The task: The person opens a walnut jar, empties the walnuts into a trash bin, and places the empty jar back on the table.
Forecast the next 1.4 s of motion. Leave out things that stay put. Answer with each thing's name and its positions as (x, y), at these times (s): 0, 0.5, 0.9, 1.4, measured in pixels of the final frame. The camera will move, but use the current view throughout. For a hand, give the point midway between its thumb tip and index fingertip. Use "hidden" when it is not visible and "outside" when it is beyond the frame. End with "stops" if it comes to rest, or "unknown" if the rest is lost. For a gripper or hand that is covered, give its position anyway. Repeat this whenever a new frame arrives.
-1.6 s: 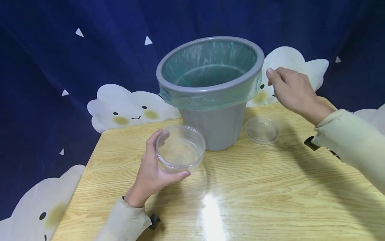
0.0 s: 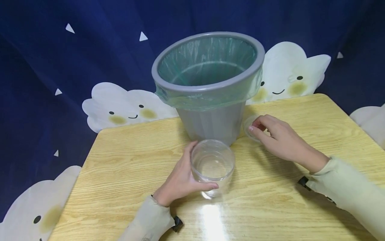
clear plastic jar: (212, 164) (220, 168) (222, 169) (223, 172)
left hand: (208, 162) (216, 167) stops
right hand: (252, 129) (241, 147) (239, 153) (239, 154)

